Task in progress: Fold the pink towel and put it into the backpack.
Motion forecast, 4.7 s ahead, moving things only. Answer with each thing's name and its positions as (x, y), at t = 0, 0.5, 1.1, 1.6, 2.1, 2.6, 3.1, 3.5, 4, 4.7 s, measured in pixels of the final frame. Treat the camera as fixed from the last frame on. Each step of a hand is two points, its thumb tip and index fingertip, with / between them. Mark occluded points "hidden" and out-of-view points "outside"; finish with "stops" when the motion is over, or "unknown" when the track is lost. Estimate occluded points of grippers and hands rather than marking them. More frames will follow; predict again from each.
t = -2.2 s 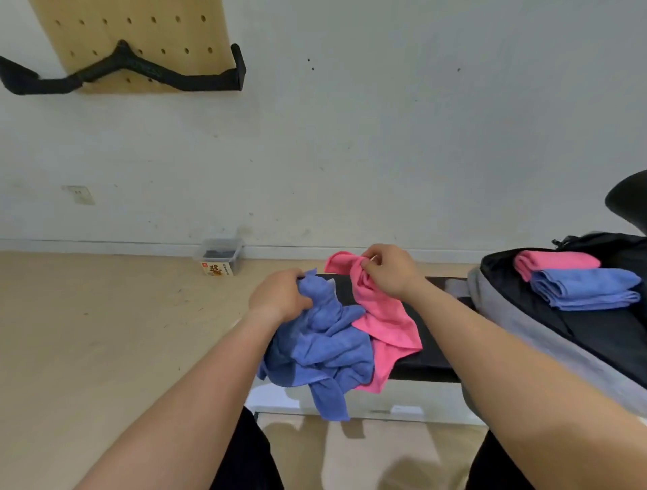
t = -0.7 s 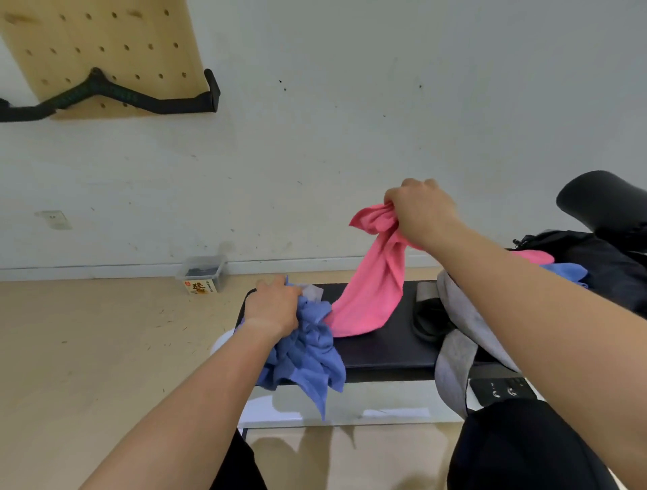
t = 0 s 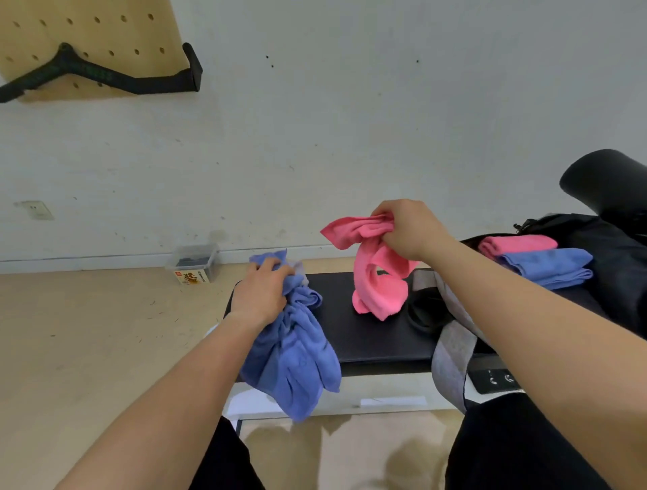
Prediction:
pink towel: (376, 263) (354, 304) (371, 292) (362, 242) (348, 187) (375, 286) (360, 266) (363, 193) (372, 293) (364, 307)
left hand: (280, 294)/(290, 276) (321, 293)/(321, 261) (351, 238)/(354, 238) (302, 156)/(309, 155) (235, 123)/(241, 122) (347, 247)/(355, 244) (301, 212)/(307, 217) (271, 133)/(277, 144) (313, 283)/(307, 275) (358, 305)/(355, 300)
right hand: (392, 228)/(372, 222) (362, 305)/(352, 285) (385, 255)/(383, 256) (420, 252)/(402, 253) (415, 109)/(422, 113) (345, 227)/(359, 234) (420, 262)/(410, 263) (441, 118)/(445, 145) (391, 261)/(414, 266) (368, 308)/(369, 300)

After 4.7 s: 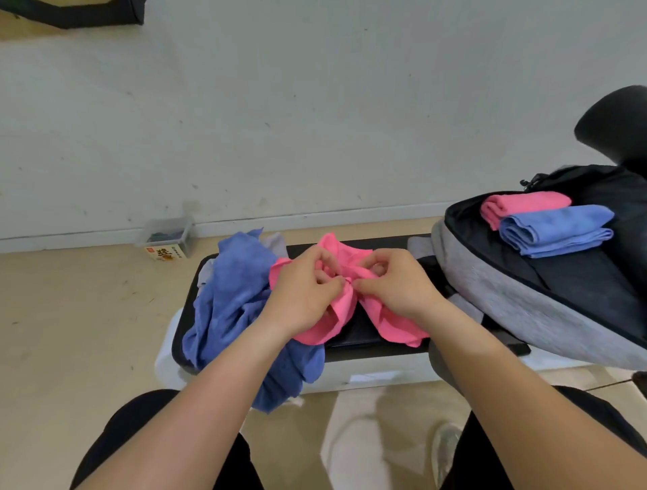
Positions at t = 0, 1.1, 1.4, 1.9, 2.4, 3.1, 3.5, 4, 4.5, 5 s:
pink towel: (349, 283) (350, 288) (349, 289) (347, 292) (360, 288) (393, 197) (379, 225) (370, 224) (371, 169) (354, 250)
left hand: (342, 281)/(337, 276) (362, 280)/(355, 283) (359, 277)/(349, 283) (355, 285)/(350, 280) (370, 271)/(360, 275) (305, 221)/(309, 214) (262, 203)/(257, 197) (260, 174)/(263, 177) (201, 52)/(220, 77) (254, 138)/(251, 145)
right hand: (354, 285)/(355, 275) (367, 277)/(365, 263) (363, 276)/(363, 256) (359, 283)/(352, 266) (372, 263)/(367, 266) outside/(418, 4) (465, 68)/(453, 73) (491, 77)/(480, 83) (522, 47)/(509, 57) (445, 128)/(444, 133)

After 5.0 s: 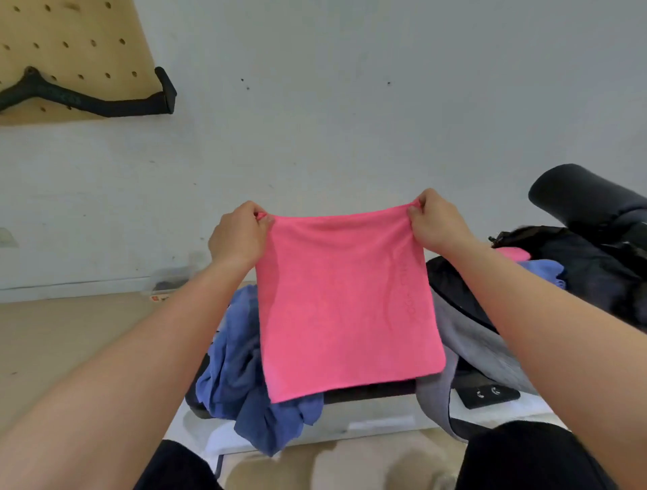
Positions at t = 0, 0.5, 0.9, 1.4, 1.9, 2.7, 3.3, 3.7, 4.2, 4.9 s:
pink towel: (347, 301) (336, 314) (337, 330) (336, 331) (351, 326) (353, 340) (354, 340) (355, 340) (344, 279) (345, 326)
left hand: (266, 212)/(263, 217) (272, 270)/(273, 274) (292, 359)/(292, 359) (285, 373)/(295, 364) (293, 355)/(299, 328) (321, 327)/(319, 318) (320, 311)/(316, 316) (327, 303)/(321, 306) (298, 240)/(293, 243) (313, 228)/(301, 229)
right hand: (414, 205)/(415, 207) (409, 254)/(401, 266) (410, 317)/(398, 310) (405, 325)/(397, 319) (306, 369)/(302, 341) (328, 322)/(323, 324) (329, 307)/(327, 316) (324, 315)/(332, 312) (371, 216)/(374, 220) (378, 226)/(383, 232)

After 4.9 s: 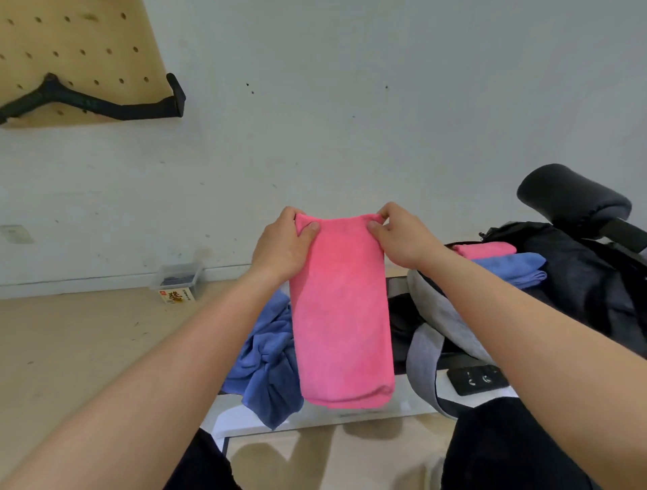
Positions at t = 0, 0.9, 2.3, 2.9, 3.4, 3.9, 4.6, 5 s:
pink towel: (342, 308) (344, 313) (350, 333) (352, 323) (349, 318) (350, 325) (356, 328) (350, 332)
left hand: (313, 221)/(302, 222) (323, 278)/(319, 276) (326, 308)/(329, 296) (317, 304)/(327, 295) (322, 306)/(329, 292) (327, 333)/(331, 320) (343, 309)/(335, 315) (340, 309)/(334, 308)
right hand: (371, 219)/(375, 224) (376, 278)/(370, 274) (353, 309)/(346, 291) (372, 305)/(365, 298) (368, 303)/(359, 296) (365, 321)/(368, 326) (362, 325)/(354, 301) (358, 317)/(357, 304)

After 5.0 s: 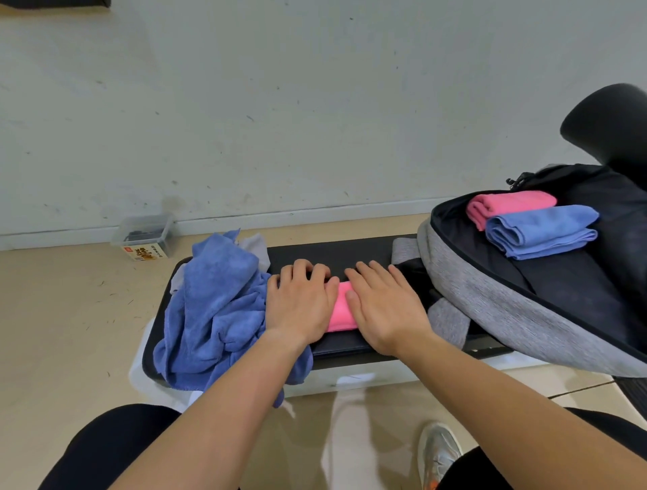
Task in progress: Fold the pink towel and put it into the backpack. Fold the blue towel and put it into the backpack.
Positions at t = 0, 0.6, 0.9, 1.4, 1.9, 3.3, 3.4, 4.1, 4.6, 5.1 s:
pink towel: (343, 307) (352, 307) (413, 266) (569, 265) (574, 284) (537, 260) (534, 259) (567, 262) stops
blue towel: (217, 313) (217, 313) (217, 313) (217, 313) (217, 313) (217, 313) (217, 313) (217, 313) (217, 313) (260, 327)
left hand: (330, 279)/(322, 276) (356, 316)/(344, 289) (416, 268)/(401, 250) (563, 263)/(549, 241) (525, 268)/(500, 245) (517, 269)/(530, 232) (514, 266)/(524, 233) (467, 257)/(457, 240) (382, 253)/(374, 235) (204, 299)/(189, 264)
right hand: (354, 290)/(352, 271) (364, 323)/(367, 289) (426, 276)/(439, 239) (599, 260)/(616, 234) (548, 299)/(594, 285) (523, 268)/(554, 215) (523, 267)/(551, 215) (502, 246)/(523, 212) (398, 236)/(408, 224) (214, 295)/(216, 251)

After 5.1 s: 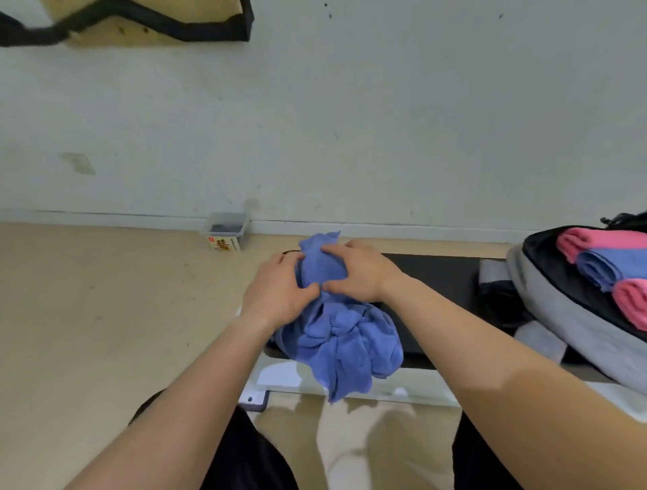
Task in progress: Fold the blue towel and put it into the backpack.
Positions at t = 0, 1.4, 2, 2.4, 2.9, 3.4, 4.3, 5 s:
blue towel: (337, 323) (429, 277) (426, 315) (421, 322) (424, 322) (428, 306) (388, 266) (401, 272)
left hand: (318, 286)/(303, 255) (398, 239)/(388, 223) (429, 281)/(436, 270) (420, 272)/(428, 265) (421, 275)/(423, 273) (429, 262)/(416, 278) (395, 197)/(395, 207) (388, 212)/(392, 214)
right hand: (325, 284)/(326, 248) (469, 184)/(457, 184) (465, 260)/(458, 259) (449, 281)/(442, 276) (453, 275)/(452, 282) (461, 239)/(470, 238) (468, 203)/(473, 193) (437, 217)/(430, 180)

